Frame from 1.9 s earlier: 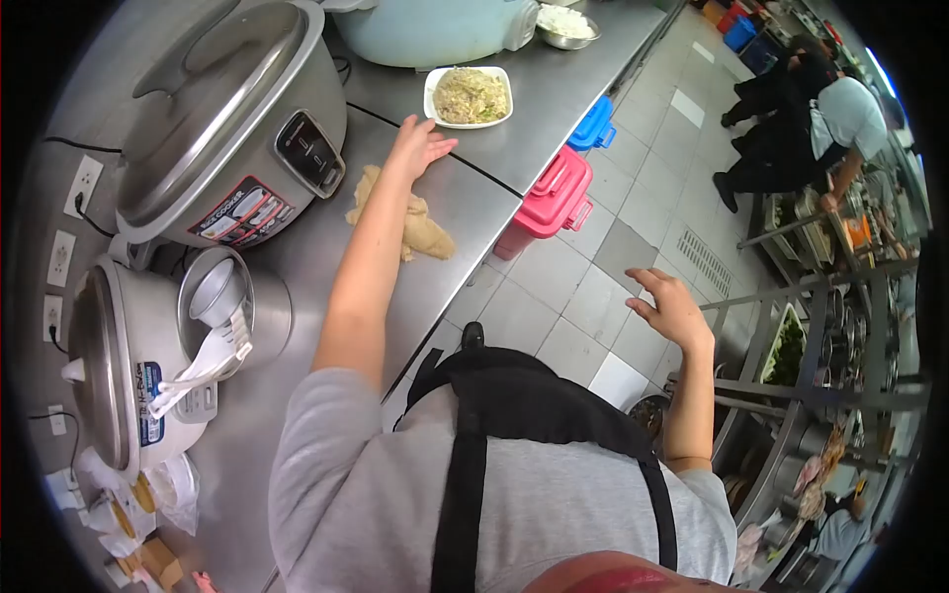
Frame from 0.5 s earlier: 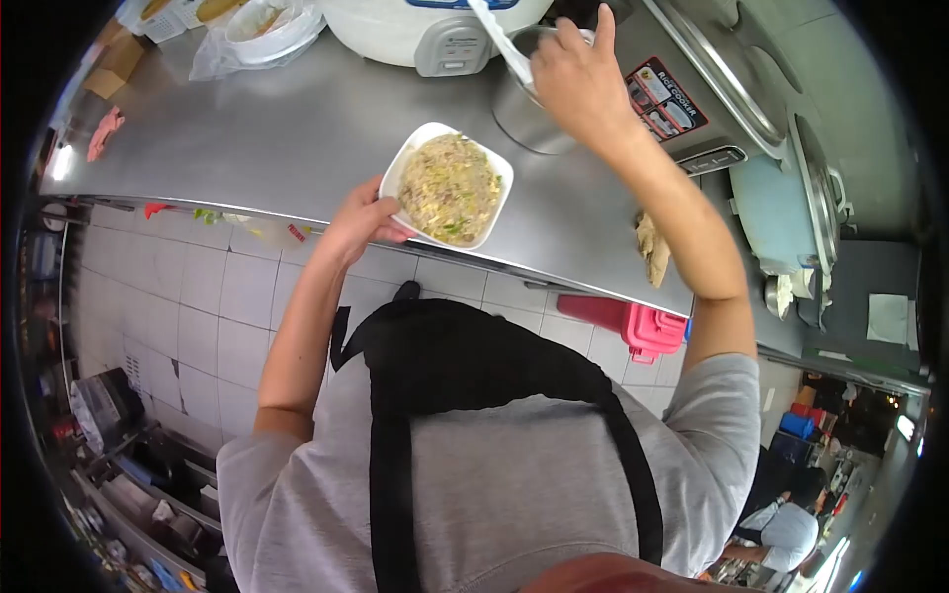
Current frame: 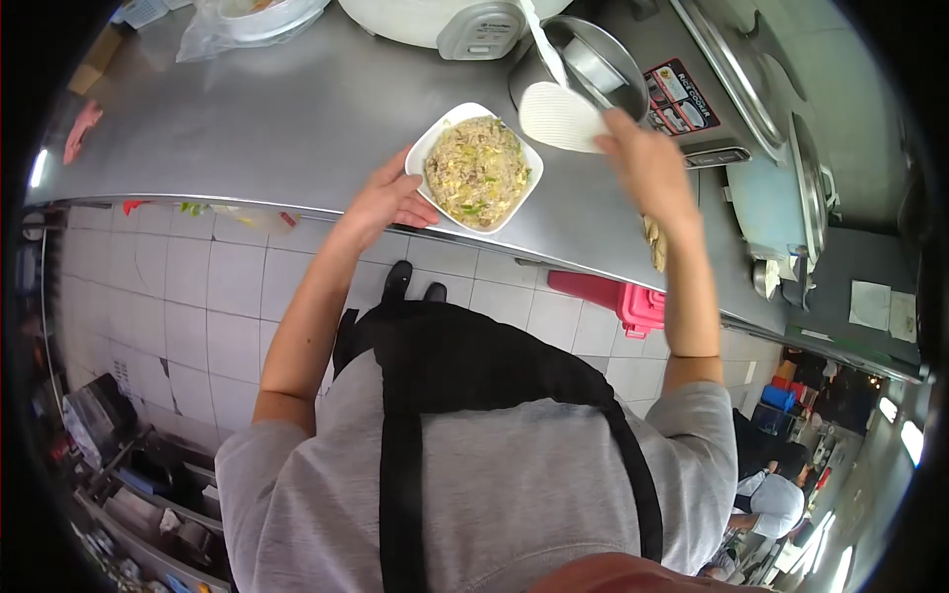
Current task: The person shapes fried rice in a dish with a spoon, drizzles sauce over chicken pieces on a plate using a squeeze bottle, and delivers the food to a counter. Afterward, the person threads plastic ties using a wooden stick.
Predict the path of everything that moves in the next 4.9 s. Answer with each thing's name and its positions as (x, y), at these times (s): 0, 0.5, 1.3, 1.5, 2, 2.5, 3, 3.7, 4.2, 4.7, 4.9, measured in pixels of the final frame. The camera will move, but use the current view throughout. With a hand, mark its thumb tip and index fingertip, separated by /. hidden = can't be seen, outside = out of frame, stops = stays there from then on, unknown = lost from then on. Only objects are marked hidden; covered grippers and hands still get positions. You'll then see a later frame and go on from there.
white dish of fried rice: (474, 169) (476, 170) (472, 158) (474, 157) (471, 158) (470, 158) (468, 136) (465, 137) (468, 139) (465, 134) (461, 132)
white rice paddle: (569, 120) (514, 128) (517, 143) (506, 155) (483, 112) (511, 143) (521, 120) (512, 127) (501, 115) (507, 129) (494, 122)
left hand: (422, 173)/(424, 147) (422, 165)/(426, 145) (439, 186)/(435, 164) (434, 180)/(429, 166) (403, 133)/(411, 130) (428, 106)/(433, 107) (413, 147)/(413, 127) (406, 147)/(410, 135) (436, 178)/(435, 156) (448, 181)/(442, 162) (444, 177)/(439, 161)
right hand: (606, 139)/(614, 123) (556, 136)/(534, 124) (558, 184)/(551, 172) (555, 186)/(549, 173) (530, 133)/(524, 121) (562, 166)/(554, 156) (566, 151)/(556, 137) (554, 167)/(540, 152) (547, 142)/(537, 129) (526, 175)/(528, 162) (533, 162)/(529, 146)

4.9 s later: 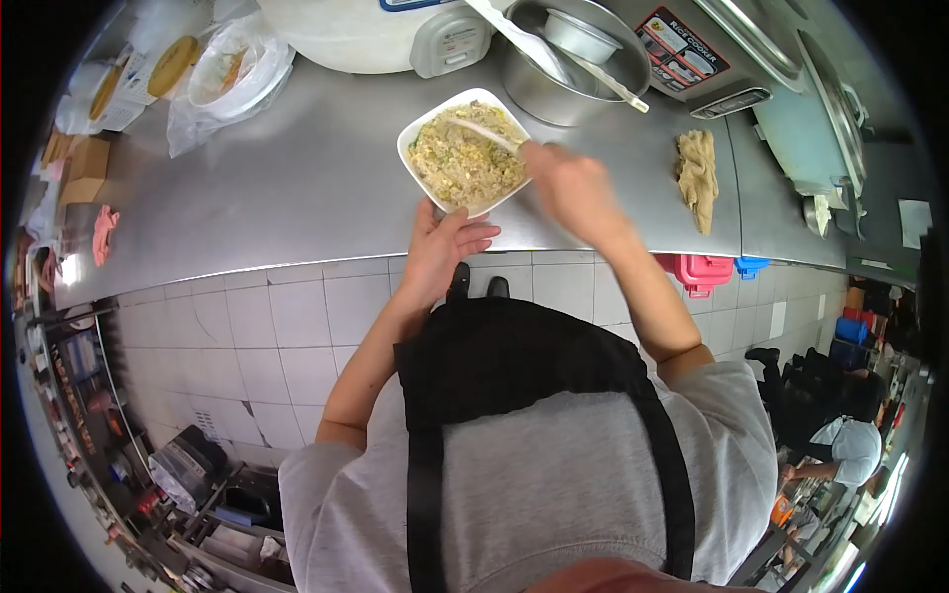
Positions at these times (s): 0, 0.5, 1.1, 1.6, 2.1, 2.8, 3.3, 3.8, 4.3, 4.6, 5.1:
white dish of fried rice: (466, 153) (472, 155) (484, 152) (546, 187) (617, 213) (617, 250) (335, 346) (165, 436) (108, 435) (101, 443) (68, 398)
white rice paddle: (494, 136) (501, 156) (546, 149) (584, 56) (643, 80) stops
beige cloth: (697, 176) (697, 176) (697, 176) (697, 176) (683, 168) (719, 199) (466, 158) (476, 160) stops
pink cloth: (104, 234) (104, 234) (104, 234) (104, 234) (104, 234) (104, 234) (104, 234) (104, 234) (112, 253) (88, 276) (79, 262)
left hand: (462, 204)/(454, 186) (450, 201)/(431, 170) (458, 199)/(447, 161) (493, 227)/(491, 184) (560, 228)/(562, 184) (564, 285)/(558, 230) (344, 394)/(315, 342) (197, 458)/(180, 435) (136, 454)/(131, 444) (123, 459)/(122, 454) (83, 416)/(81, 406)
right hand: (544, 169)/(535, 154) (567, 158)/(540, 146) (603, 154)/(588, 144) (622, 47)/(619, 47) (677, 160)/(679, 151) (720, 190)/(719, 170) (450, 172)/(439, 140) (187, 211)/(179, 171) (83, 277)/(97, 279) (79, 323)/(71, 308) (64, 302)/(64, 288)

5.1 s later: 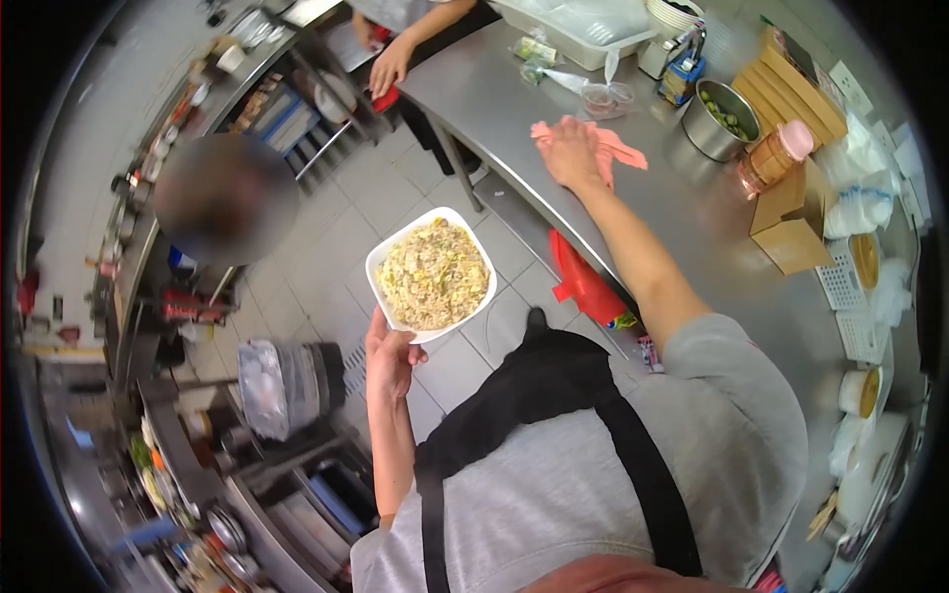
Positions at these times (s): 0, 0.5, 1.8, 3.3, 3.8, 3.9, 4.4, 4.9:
white dish of fried rice: (432, 274) (478, 123) (530, 96) stops
pink cloth: (596, 148) (566, 173) (749, 451) (785, 548) (785, 548) (785, 548) hidden hidden
white dish of chicken pieces: hidden hidden hidden (824, 583) (816, 592) hidden hidden outside
left hand: (404, 330)/(396, 291) (445, 143)/(452, 137) (748, 524)/(735, 528) (806, 567)/(807, 567) (799, 578)/(808, 564) (799, 579)/(807, 559) (757, 574)/(765, 542) (655, 571)/(638, 542)
right hand: (541, 138)/(557, 126) (529, 164)/(535, 157) (748, 493)/(758, 480) (812, 578)/(811, 575) outside/(806, 584) (799, 588)/(806, 573) (788, 546)/(792, 522) (734, 482)/(710, 455)

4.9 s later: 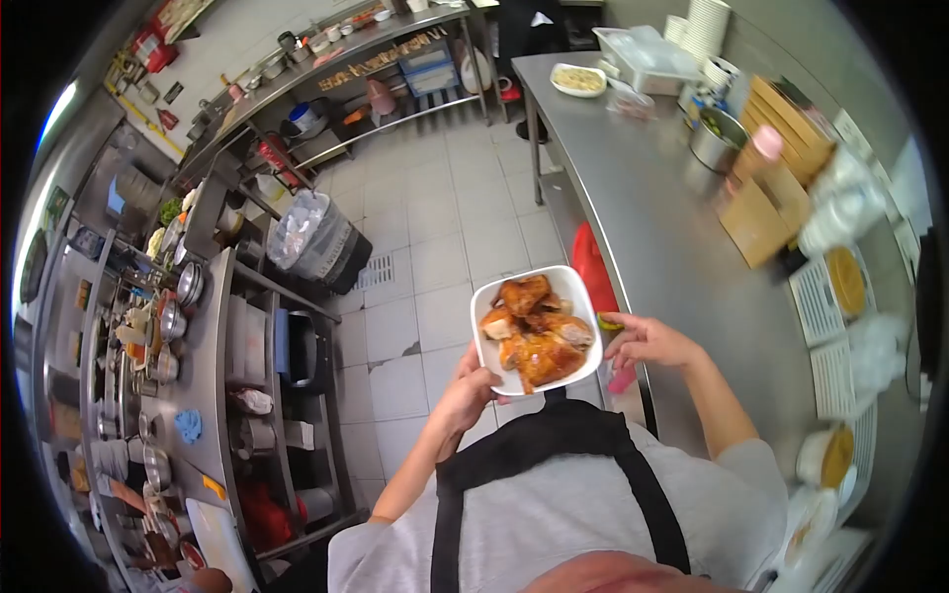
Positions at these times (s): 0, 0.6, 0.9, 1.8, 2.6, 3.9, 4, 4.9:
white dish of chicken pieces: (535, 331) (334, 149) (312, 97) (309, 51) (339, 20) (344, 13) (345, 12) (354, 8)
tall dark-green squeeze bottle: hidden hidden outside outside outside (380, 14) (381, 13) (389, 13)
left hand: (497, 374)/(497, 327) (339, 212)/(334, 202) (315, 147)/(315, 142) (306, 74)/(304, 75) (333, 39)/(333, 41) (350, 30)/(353, 29) (351, 30)/(354, 29) (364, 23)/(367, 22)
right hand: (623, 343)/(606, 311) (426, 121)/(431, 121) (542, 222)/(544, 223) (387, 23)/(387, 23) outside (385, 13)/(376, 8) (386, 11)/(377, 5) (396, 11)/(387, 6)

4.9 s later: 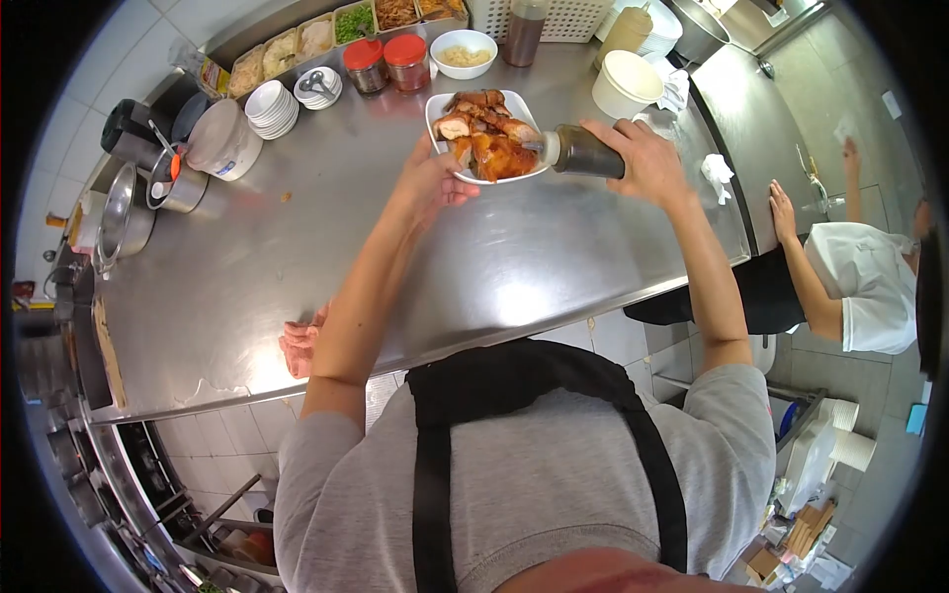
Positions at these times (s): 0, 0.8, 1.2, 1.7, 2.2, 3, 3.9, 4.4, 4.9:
white dish of chicken pieces: (486, 136) (443, 128) (416, 163) (426, 171) (465, 192) (632, 227) (662, 198) stops
tall dark-green squeeze bottle: (583, 151) (572, 25) stops
reddish-brown sauce squeeze bottle: (523, 33) (523, 33) (525, 25) (527, 92) (572, 147) (576, 118) stops
left hand: (457, 162)/(451, 127) (403, 174)/(397, 129) (381, 210)/(373, 169) (391, 212)/(388, 169) (421, 225)/(425, 183) (597, 240)/(604, 199) (696, 452)/(697, 451) outside (739, 543)/(745, 522)
right hand: (619, 171)/(587, 117) (553, 34)/(604, 20) (504, 32)/(541, 16) (575, 85)/(536, 54) (595, 168)/(584, 120) (723, 251)/(724, 239) (616, 553)/(616, 553) outside (535, 581)/(529, 583)

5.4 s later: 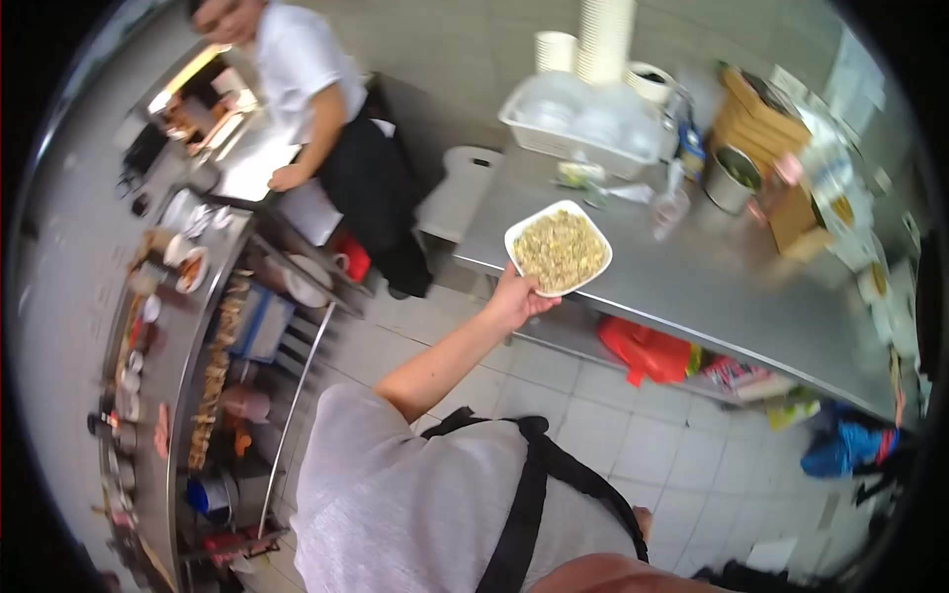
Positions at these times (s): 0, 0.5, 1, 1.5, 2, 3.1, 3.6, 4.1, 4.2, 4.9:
white dish of fried rice: (559, 249) (300, 277) (221, 255) (229, 229) stops
reddish-brown sauce squeeze bottle: (167, 291) (167, 291) (167, 291) (167, 291) (167, 291) (167, 291) (159, 282) (157, 272) stops
left hand: (537, 279)/(532, 249) (301, 305)/(290, 286) (219, 271)/(218, 260) (235, 237)/(236, 232) (232, 239)/(229, 240) (176, 295)/(166, 309) (171, 281)/(158, 290) (171, 265)/(157, 283) (172, 264)/(159, 284) (207, 228)/(208, 235)
right hand: (628, 503)/(629, 506) (602, 418)/(603, 420) (486, 386)/(487, 390) (521, 440)/(526, 449) (534, 479)/(537, 479) (388, 344)/(390, 346) (369, 340)/(374, 343) (365, 360)/(370, 365) (355, 352)/(359, 358) (393, 407)/(395, 410)

